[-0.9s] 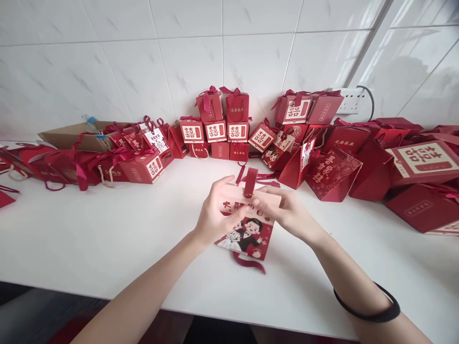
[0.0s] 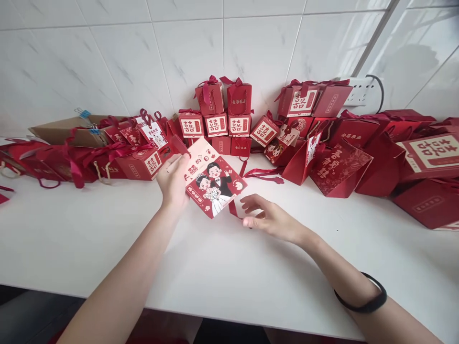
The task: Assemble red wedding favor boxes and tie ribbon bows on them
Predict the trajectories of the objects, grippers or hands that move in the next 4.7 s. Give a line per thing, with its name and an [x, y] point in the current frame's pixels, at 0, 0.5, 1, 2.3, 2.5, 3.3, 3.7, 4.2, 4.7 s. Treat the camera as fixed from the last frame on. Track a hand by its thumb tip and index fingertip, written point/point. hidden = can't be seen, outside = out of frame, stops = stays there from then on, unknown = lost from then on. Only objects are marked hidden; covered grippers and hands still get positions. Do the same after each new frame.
red favor box with cartoon bride and groom: [212, 179] [214, 186] [222, 191] [229, 196] [227, 195] [239, 227] stops
short dark red ribbon strip: [235, 211] [249, 203] [252, 224] [216, 163] [213, 158] stops
left hand: [187, 153]/[181, 155] [196, 165]/[206, 168] [201, 171]/[211, 174] [204, 179]/[203, 185] [199, 171]/[199, 177] [244, 193]/[241, 194] [241, 192]/[242, 197] [244, 190]/[246, 187] [244, 187]/[244, 194]
right hand: [241, 219]/[243, 206] [242, 219]/[246, 224] [239, 218]/[241, 201] [210, 129]/[220, 140] [221, 152]/[227, 157] [251, 197]/[251, 199] [250, 197]/[253, 201] stops

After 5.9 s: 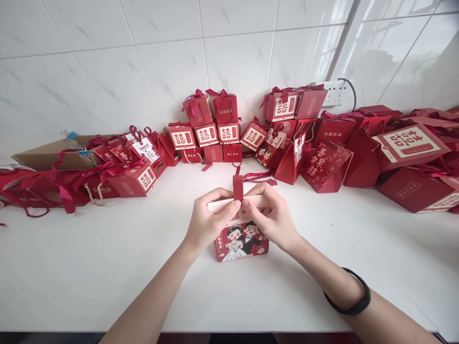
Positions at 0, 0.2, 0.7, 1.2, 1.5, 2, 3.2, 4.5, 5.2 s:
red favor box with cartoon bride and groom: [242, 235] [242, 235] [243, 235] [243, 235] [241, 236] [239, 232] [254, 240] [253, 240] [258, 227]
left hand: [240, 201]/[240, 201] [237, 202]/[237, 203] [234, 202]/[232, 208] [236, 202]/[236, 204] [236, 203]/[235, 205] [233, 202]/[232, 203] [253, 213]/[254, 213] [249, 209]/[245, 219] [257, 223]/[253, 185]
right hand: [243, 200]/[248, 205] [243, 202]/[250, 206] [243, 202]/[249, 206] [245, 203]/[247, 206] [244, 203]/[245, 204] [246, 203]/[249, 194] [258, 195]/[259, 199] [254, 198]/[254, 200] unknown

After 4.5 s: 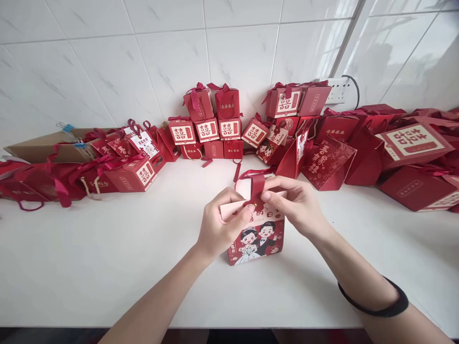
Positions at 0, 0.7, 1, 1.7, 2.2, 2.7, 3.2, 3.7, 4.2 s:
red favor box with cartoon bride and groom: [256, 235] [260, 223] [262, 219] [262, 215] [255, 221] [261, 235] [261, 238] [258, 238] [257, 238]
left hand: [253, 204]/[247, 214] [260, 219]/[256, 180] [215, 188]/[233, 171] [256, 224]/[264, 207] [243, 197]/[230, 174] [257, 207]/[258, 207] [257, 207]/[257, 211] [257, 208]/[256, 210] [253, 208]/[257, 209]

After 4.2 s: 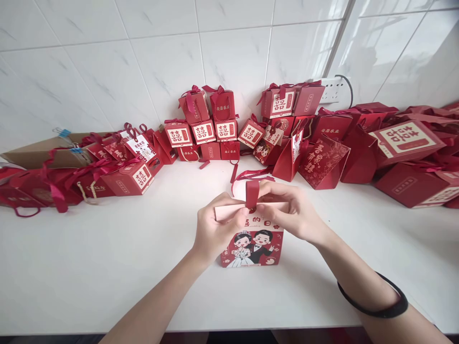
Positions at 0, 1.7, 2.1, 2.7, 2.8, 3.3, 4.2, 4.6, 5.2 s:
red favor box with cartoon bride and groom: [251, 239] [251, 237] [246, 245] [253, 249] [272, 309] hidden hidden hidden hidden
left hand: [247, 209]/[251, 210] [243, 205]/[242, 213] [246, 205]/[248, 208] [249, 206]/[241, 205] [273, 218]/[263, 221] unknown

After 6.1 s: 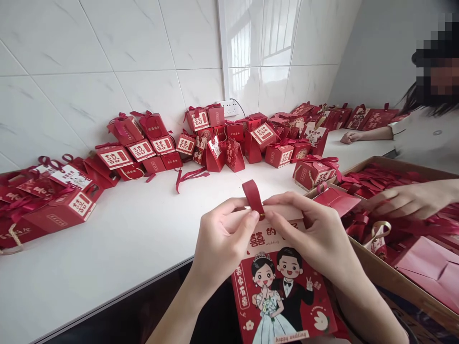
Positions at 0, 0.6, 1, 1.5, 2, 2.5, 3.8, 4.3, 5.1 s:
red favor box with cartoon bride and groom: [278, 282] [275, 290] [277, 308] [258, 322] [248, 326] [250, 321] [251, 325] [247, 323] [245, 315]
left hand: [259, 211]/[264, 201] [258, 217]/[259, 204] [257, 225]/[259, 215] [238, 227]/[237, 244] [229, 227]/[229, 252] [233, 228]/[222, 229] [236, 242]/[224, 244] [230, 240]/[219, 248] [227, 237]/[218, 249]
right hand: [267, 211]/[263, 209] [264, 213]/[262, 219] [267, 223]/[262, 225] [243, 238]/[240, 239] [237, 240]/[234, 233] [236, 230]/[237, 240] [240, 232]/[240, 242] [247, 242]/[246, 230] [249, 240]/[248, 231]

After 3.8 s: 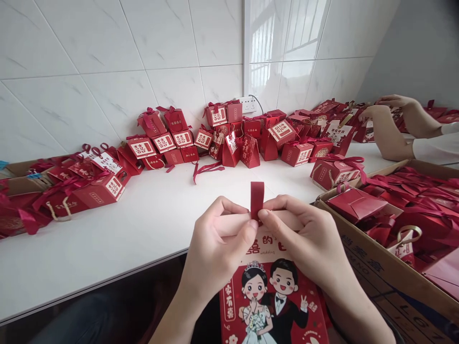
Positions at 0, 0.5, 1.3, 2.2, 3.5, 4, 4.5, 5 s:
red favor box with cartoon bride and groom: [269, 287] [267, 282] [265, 277] [260, 258] [222, 242] [223, 246] [227, 244] [228, 241]
left hand: [257, 219]/[245, 221] [252, 216]/[242, 222] [250, 213]/[241, 224] [248, 217]/[249, 221] [223, 203]/[226, 216] [218, 206]/[220, 219] [222, 205]/[225, 219] [223, 203]/[230, 215]
right hand: [260, 212]/[259, 222] [267, 219]/[267, 209] [269, 219]/[269, 211] [249, 204]/[254, 205] [209, 188]/[227, 192] [207, 183]/[222, 192] [210, 182]/[224, 191] [212, 181]/[226, 190]

